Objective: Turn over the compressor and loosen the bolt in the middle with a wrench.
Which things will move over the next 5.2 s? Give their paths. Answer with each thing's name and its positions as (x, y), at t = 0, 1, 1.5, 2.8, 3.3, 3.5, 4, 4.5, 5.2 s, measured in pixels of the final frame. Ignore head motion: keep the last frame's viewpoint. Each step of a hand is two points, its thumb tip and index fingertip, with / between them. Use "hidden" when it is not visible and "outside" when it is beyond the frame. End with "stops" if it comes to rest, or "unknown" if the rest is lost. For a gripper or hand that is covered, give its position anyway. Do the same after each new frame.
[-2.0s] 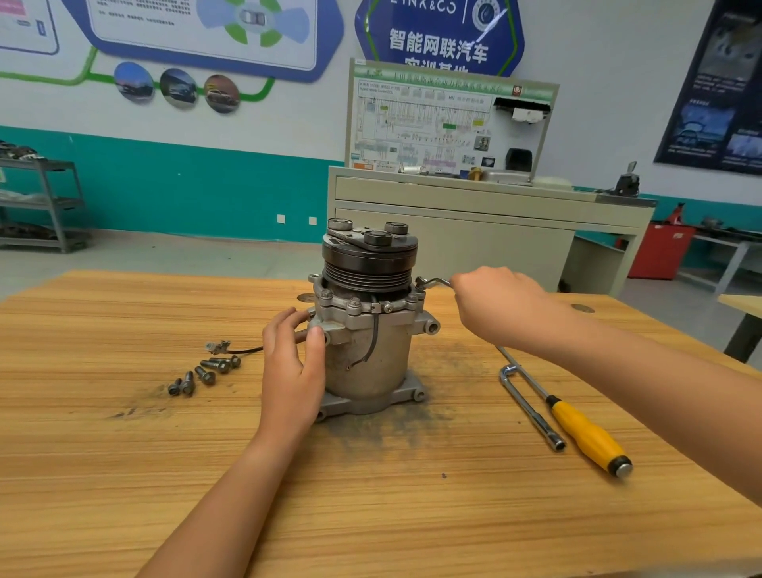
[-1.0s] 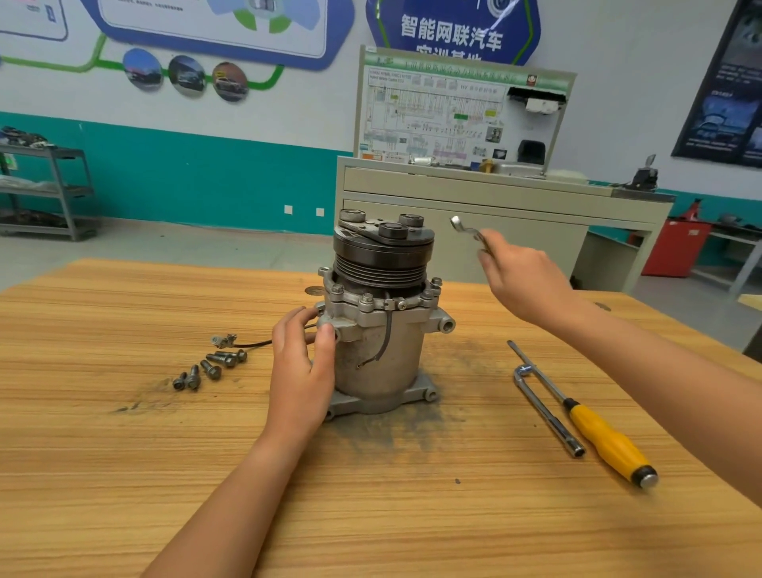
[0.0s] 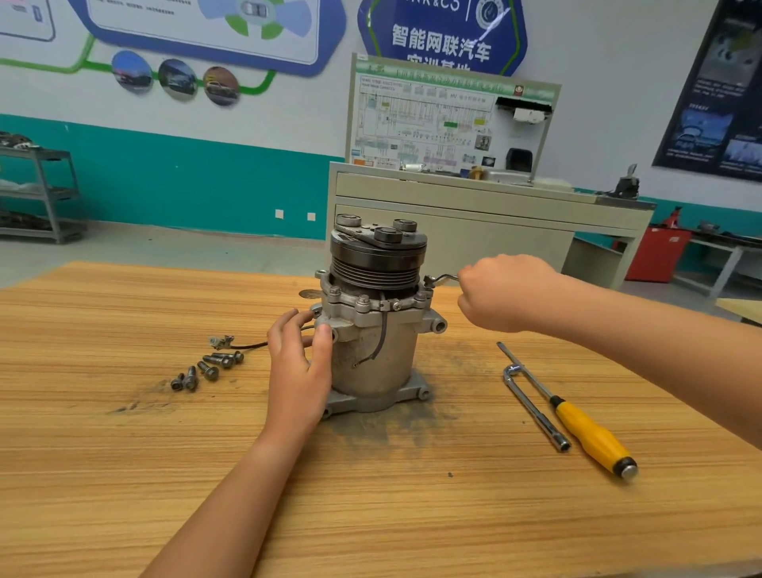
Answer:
silver offset ring wrench: (486, 286) (443, 257) (515, 272) (446, 254) (502, 297) (498, 305) (480, 277) (450, 250) (482, 286)
right hand: (458, 284)/(475, 292) (451, 259)/(430, 254) (483, 262)/(486, 266) (468, 265)/(448, 261) (473, 283)/(471, 287) (476, 296)/(467, 297) (484, 272)/(467, 272) (455, 258)/(443, 257) (482, 281)/(480, 297)

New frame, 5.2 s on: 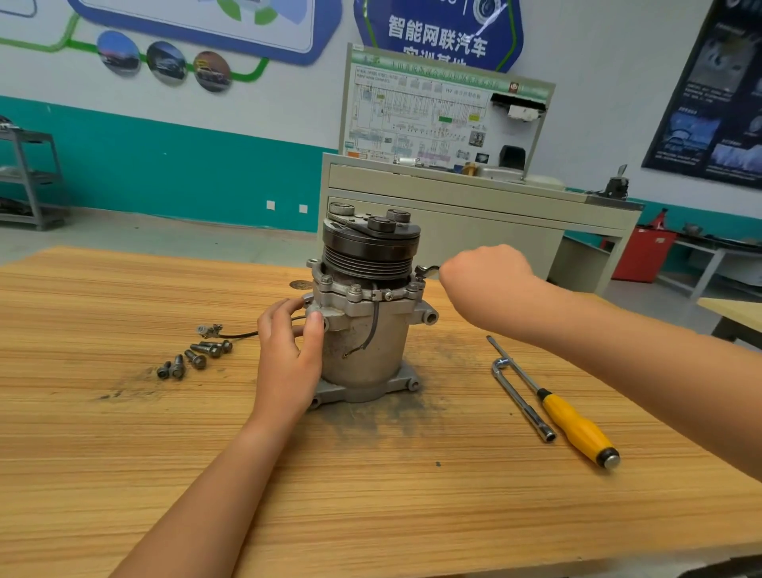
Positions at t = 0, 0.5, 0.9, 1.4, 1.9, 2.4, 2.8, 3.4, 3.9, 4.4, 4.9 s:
silver offset ring wrench: (474, 278) (469, 264) (470, 263) (462, 255) (471, 246) (481, 284) (493, 280) (483, 267) (444, 246) (498, 306) (485, 292)
right hand: (474, 274)/(472, 289) (471, 265)/(461, 276) (462, 261)/(466, 271) (464, 257)/(457, 262) (443, 234)/(445, 230) (451, 274)/(469, 292) (457, 276)/(450, 266) (483, 264)/(477, 273) (447, 247)/(435, 242) (468, 293)/(466, 302) (478, 293)/(464, 289)

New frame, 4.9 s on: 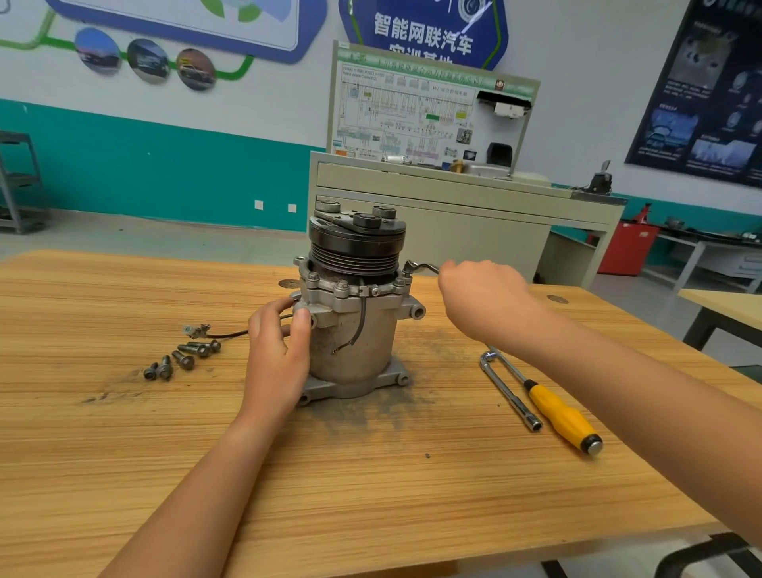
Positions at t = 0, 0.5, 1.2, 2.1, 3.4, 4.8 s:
silver offset ring wrench: (472, 286) (471, 257) (456, 308) (431, 324) (485, 284) (490, 260)
left hand: (297, 306)/(292, 292) (299, 307)/(295, 294) (362, 266)/(352, 228) (414, 261)/(418, 265) (314, 323)/(278, 267) (310, 329)/(302, 290)
right hand: (464, 287)/(450, 284) (471, 255)/(463, 256) (448, 298)/(442, 306) (417, 327)/(412, 332) (483, 280)/(438, 251) (472, 250)/(456, 235)

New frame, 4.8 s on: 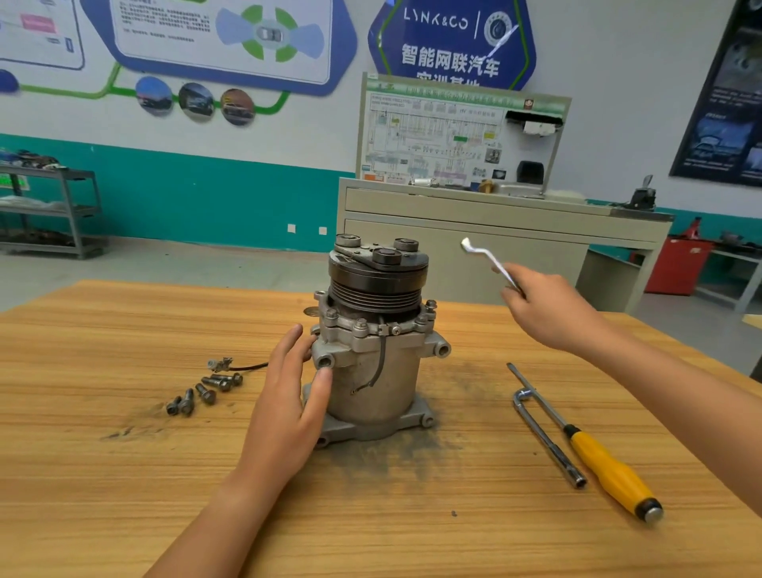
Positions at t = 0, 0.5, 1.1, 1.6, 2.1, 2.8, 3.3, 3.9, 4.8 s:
silver offset ring wrench: (522, 293) (506, 308) (509, 296) (512, 267) (512, 302) (510, 305) (482, 281) (520, 295) (485, 280)
right hand: (501, 283)/(484, 267) (499, 306)/(469, 293) (499, 294)/(487, 293) (494, 264)/(501, 274) (497, 300)/(481, 301) (478, 307)/(487, 317) (485, 283)/(476, 288) (498, 286)/(483, 287) (484, 277)/(478, 286)

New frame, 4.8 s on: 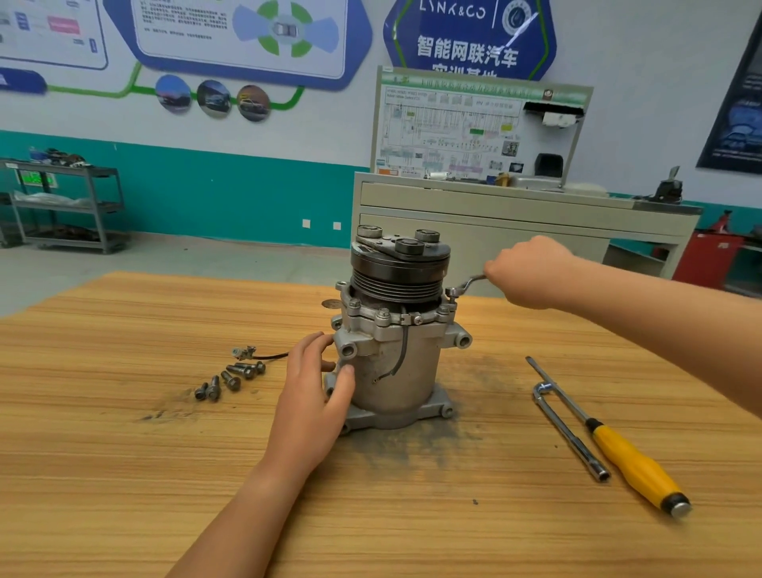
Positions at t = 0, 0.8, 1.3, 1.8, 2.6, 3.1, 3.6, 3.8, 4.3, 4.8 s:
silver offset ring wrench: (506, 272) (527, 300) (521, 292) (471, 261) (479, 375) (474, 383) (478, 385) (479, 385) (478, 389) (479, 382)
short steel bolt: (451, 298) (450, 294) (450, 298) (453, 296) (460, 288) (464, 282) (181, 365) (149, 422) (188, 392) (188, 394)
left hand: (348, 362)/(334, 326) (342, 362)/(329, 329) (354, 366)/(340, 328) (356, 367)/(341, 326) (469, 280)/(483, 269) (475, 261)/(479, 265) (191, 375)/(194, 364) (155, 423)/(151, 419) (177, 390)/(179, 376) (188, 392)/(191, 373)
right hand: (505, 269)/(499, 277) (517, 295)/(512, 306) (505, 295)/(506, 301) (472, 264)/(459, 258) (462, 334)/(455, 354) (459, 341)/(450, 355) (456, 348)/(457, 354) (456, 350)/(459, 357) (455, 353)/(459, 363) (455, 350)/(450, 334)

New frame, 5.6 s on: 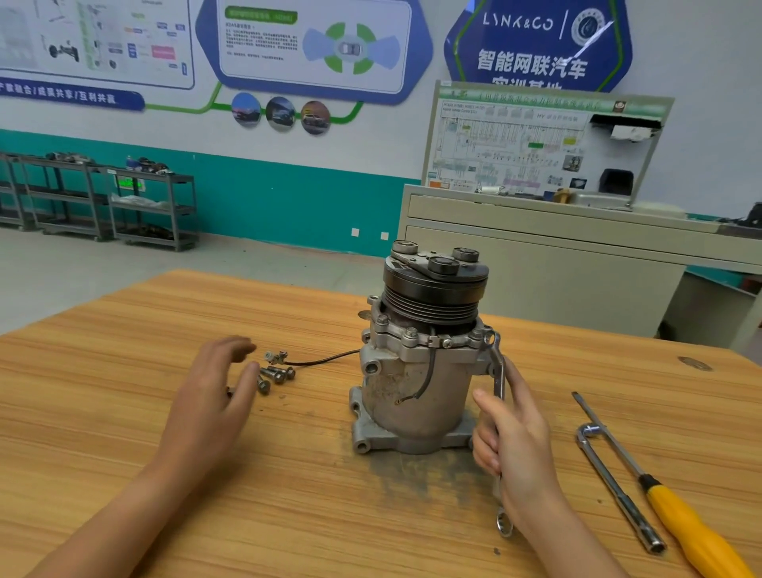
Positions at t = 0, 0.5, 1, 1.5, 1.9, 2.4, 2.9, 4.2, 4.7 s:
silver offset ring wrench: (500, 423) (511, 418) (510, 415) (509, 410) (512, 409) (515, 410) (519, 412) (523, 415) (572, 396)
black wire with connector: (276, 358) (276, 358) (276, 358) (268, 347) (289, 327) (322, 297) (341, 314) (339, 337) (334, 339)
left hand: (254, 364)/(256, 341) (360, 330)/(395, 332) (336, 349)/(328, 342) (310, 351)/(309, 339) (289, 351)/(293, 336) (353, 279)/(353, 289) (360, 294)/(372, 313) (355, 334)/(358, 353) (341, 314)/(343, 302)
right hand: (472, 389)/(493, 347) (487, 378)/(493, 352) (488, 375)/(485, 355) (482, 374)/(493, 356) (486, 372)/(493, 354) (497, 369)/(492, 352) (502, 367)/(488, 358) (492, 374)/(500, 348) (528, 346)/(514, 346)

